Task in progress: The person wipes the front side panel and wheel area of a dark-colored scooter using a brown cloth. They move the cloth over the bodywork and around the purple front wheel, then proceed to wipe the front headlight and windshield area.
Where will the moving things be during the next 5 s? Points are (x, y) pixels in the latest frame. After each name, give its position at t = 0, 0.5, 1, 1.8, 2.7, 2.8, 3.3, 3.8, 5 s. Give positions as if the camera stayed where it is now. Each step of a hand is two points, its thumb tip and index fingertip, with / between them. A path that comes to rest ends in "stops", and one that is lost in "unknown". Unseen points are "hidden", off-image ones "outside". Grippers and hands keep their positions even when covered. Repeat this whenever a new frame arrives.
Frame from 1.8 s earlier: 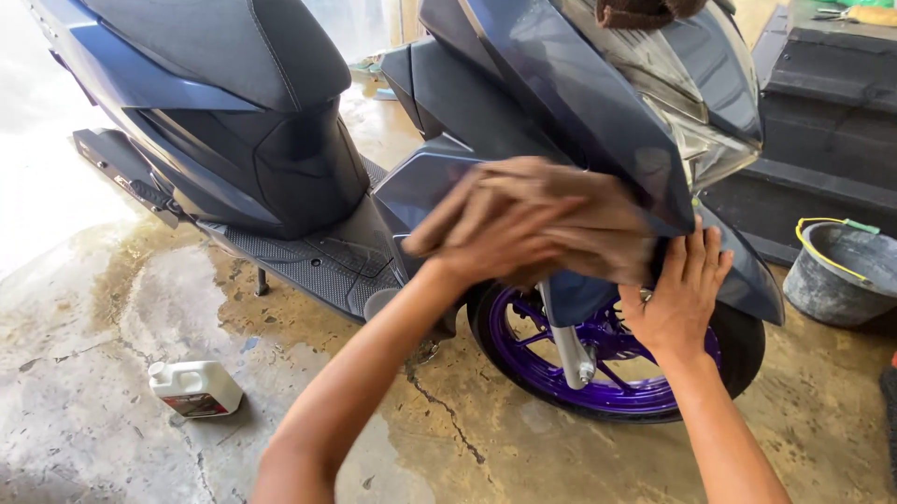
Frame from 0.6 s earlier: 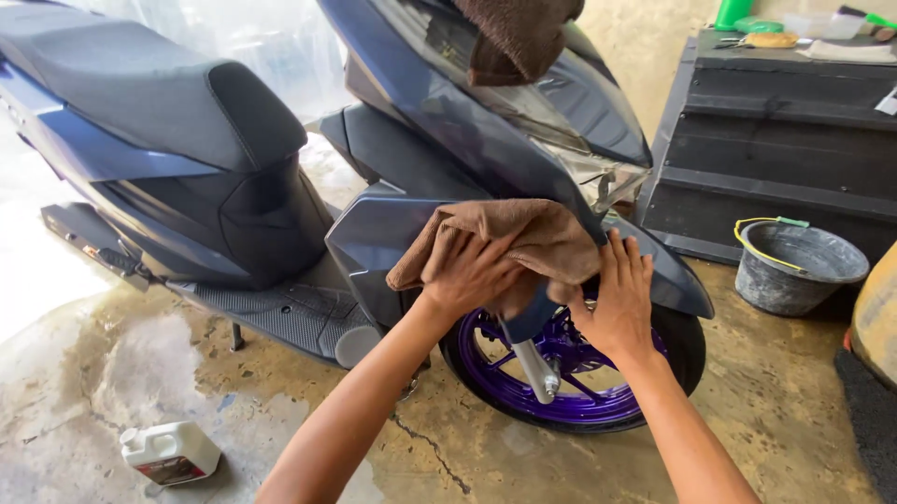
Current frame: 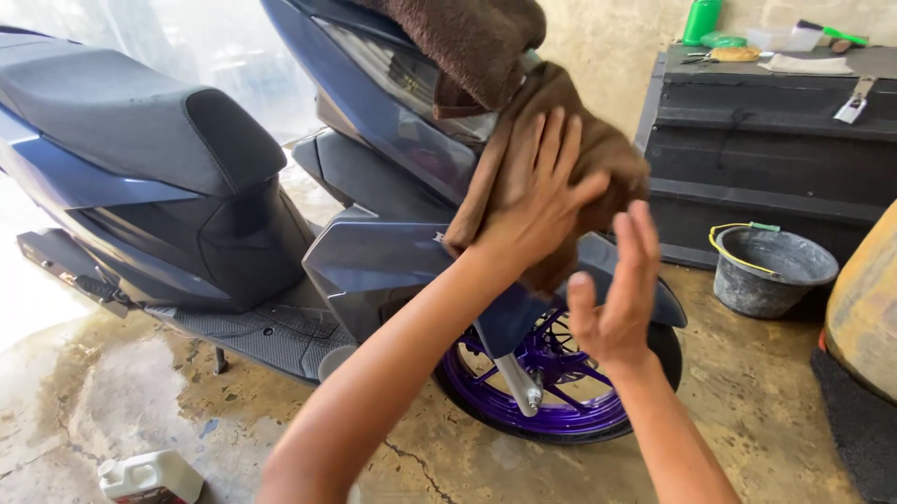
thin brown wiping cloth: (549, 175) (526, 178) (514, 210) (568, 146) (495, 192) (486, 183) (567, 192) (574, 140) (612, 166)
left hand: (584, 198)/(592, 174) (558, 172)/(570, 110) (527, 221)/(524, 167) (548, 201)/(544, 133) (424, 253)/(386, 193) (433, 251)/(400, 190) (441, 227)/(408, 168) (525, 227)/(442, 196) (577, 230)/(455, 192)
right hand: (576, 270)/(615, 212) (551, 177)/(562, 107) (520, 244)/(532, 177) (551, 165)/(552, 108) (471, 201)/(504, 142) (435, 218)/(484, 163) (557, 179)/(588, 134) (568, 142)/(585, 91) (590, 202)/(595, 134)

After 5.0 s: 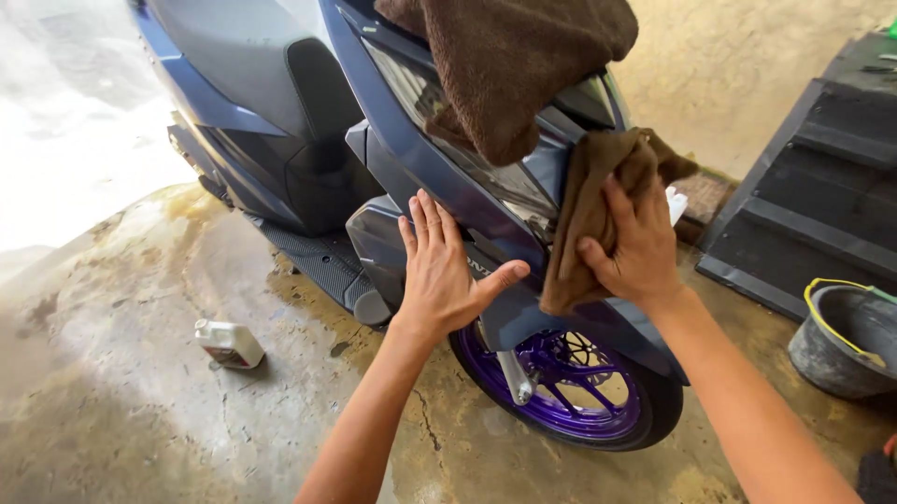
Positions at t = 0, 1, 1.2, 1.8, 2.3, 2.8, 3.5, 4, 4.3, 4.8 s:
thin brown wiping cloth: (603, 210) (629, 224) (625, 173) (605, 175) (588, 197) (585, 266) (580, 238) (595, 258) (618, 265) (606, 249)
left hand: (530, 268)/(438, 197) (522, 258)/(456, 211) (523, 258)/(444, 217) (528, 260)/(444, 220) (511, 281)/(454, 237) (491, 372)/(459, 321) (536, 267)/(503, 213) (503, 234)/(530, 186) (505, 229)/(533, 184) (506, 220)/(537, 182)
right hand: (568, 240)/(595, 172) (585, 258)/(604, 193) (613, 157)/(631, 104) (576, 159)/(600, 112) (535, 208)/(565, 145) (541, 307)/(526, 267) (526, 278)/(515, 226) (557, 291)/(548, 257) (582, 294)/(580, 273) (552, 282)/(544, 240)

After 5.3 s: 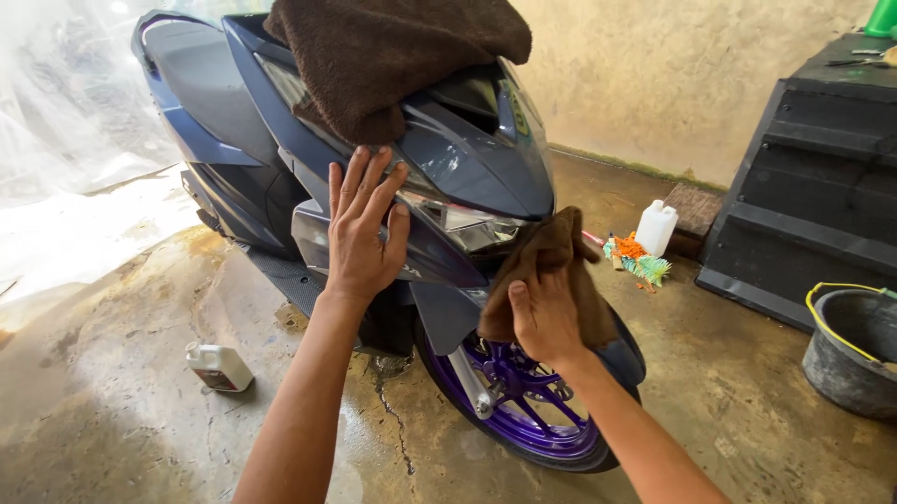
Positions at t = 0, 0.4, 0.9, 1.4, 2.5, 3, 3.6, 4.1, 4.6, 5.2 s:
thin brown wiping cloth: (549, 280) (571, 180) (560, 211) (568, 217) (541, 246) (556, 147) (552, 188) (520, 257) (483, 308) (484, 296)
left hand: (400, 204)/(406, 163) (407, 199)/(412, 162) (410, 194)/(414, 156) (417, 195)/(420, 155) (399, 203)/(405, 157) stops
right hand: (516, 287)/(510, 265) (628, 143)/(557, 128) (603, 192)/(561, 168) (559, 185)/(553, 208) (504, 259)/(504, 249) (588, 117)/(563, 99) (545, 167)/(560, 142) (530, 217)/(558, 214) (510, 257)/(489, 259) (442, 322)/(475, 282)

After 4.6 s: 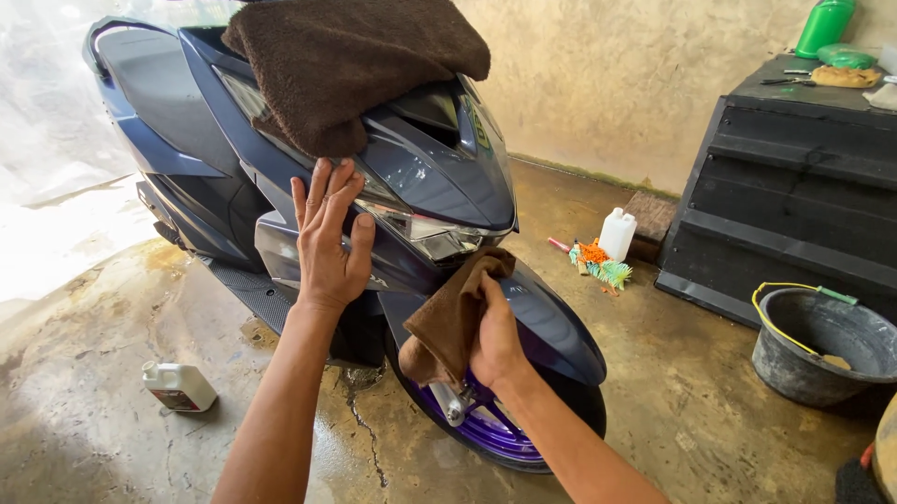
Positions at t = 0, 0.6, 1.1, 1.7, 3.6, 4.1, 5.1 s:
thin brown wiping cloth: (451, 319) (452, 307) (412, 229) (387, 183) (483, 197) (509, 221) (488, 314)
left hand: (369, 214)/(366, 175) (367, 215)/(364, 175) (347, 221)/(362, 177) (412, 270)/(392, 217) (506, 200)/(502, 179) (542, 245)/(527, 174) (539, 333)/(536, 294)
right hand: (477, 268)/(456, 270) (411, 335)/(443, 293) (375, 268)/(377, 236) (397, 240)/(386, 212) (566, 290)/(560, 254) (564, 306)/(562, 270) (551, 316)/(548, 278)

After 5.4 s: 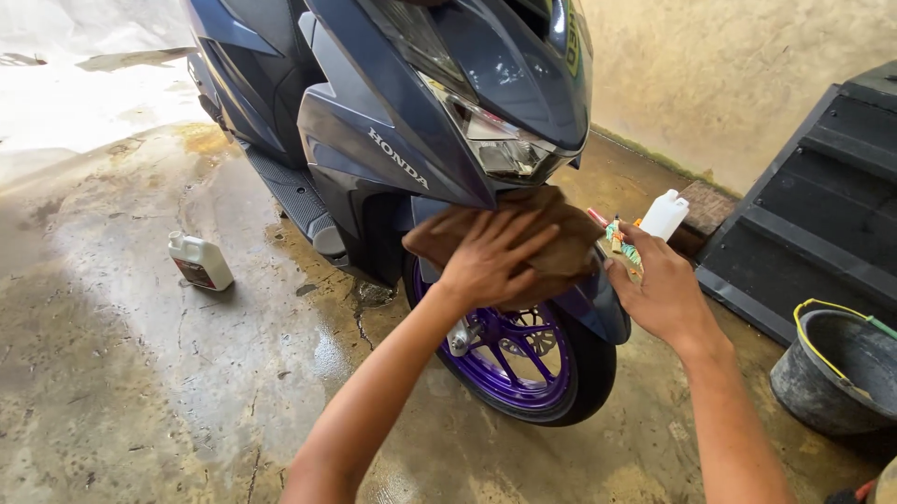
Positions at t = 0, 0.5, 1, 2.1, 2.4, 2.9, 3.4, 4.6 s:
thin brown wiping cloth: (507, 245) (583, 276) (548, 233) (612, 342) (582, 337) (566, 252) (550, 234) (567, 299)
left hand: (534, 271)/(554, 231) (632, 333)/(642, 297) (604, 283)/(609, 233) (578, 316)/(594, 281) (566, 292)/(583, 273) (497, 244)/(495, 230) (460, 242)/(461, 231) (458, 263)/(461, 228)
right hand: (614, 260)/(623, 222) (642, 244)/(653, 213) (638, 240)/(639, 213) (612, 274)/(606, 284) (599, 321)/(594, 274) (533, 265)/(540, 225) (513, 246)/(533, 206) (586, 310)/(603, 268)

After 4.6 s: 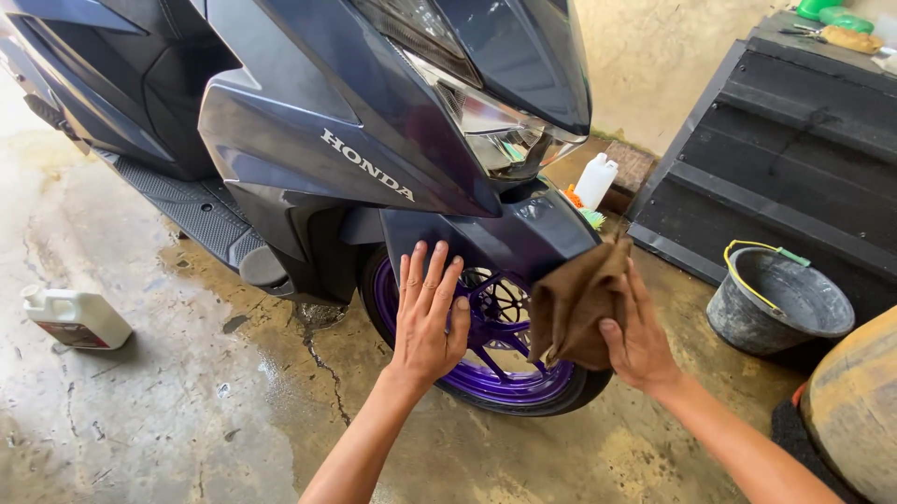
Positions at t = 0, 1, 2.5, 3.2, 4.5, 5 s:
thin brown wiping cloth: (579, 305) (592, 252) (436, 104) (414, 51) (481, 172) (413, 84)
left hand: (463, 296)/(462, 255) (488, 303)/(501, 282) (421, 302)/(430, 285) (441, 293)/(440, 266) (499, 286)/(482, 227) (482, 101)/(434, 24)
right hand: (602, 313)/(613, 266) (633, 260)/(629, 226) (410, 157)/(434, 105) (397, 101)/outside (462, 216)/(474, 161) (508, 222)/(495, 200)

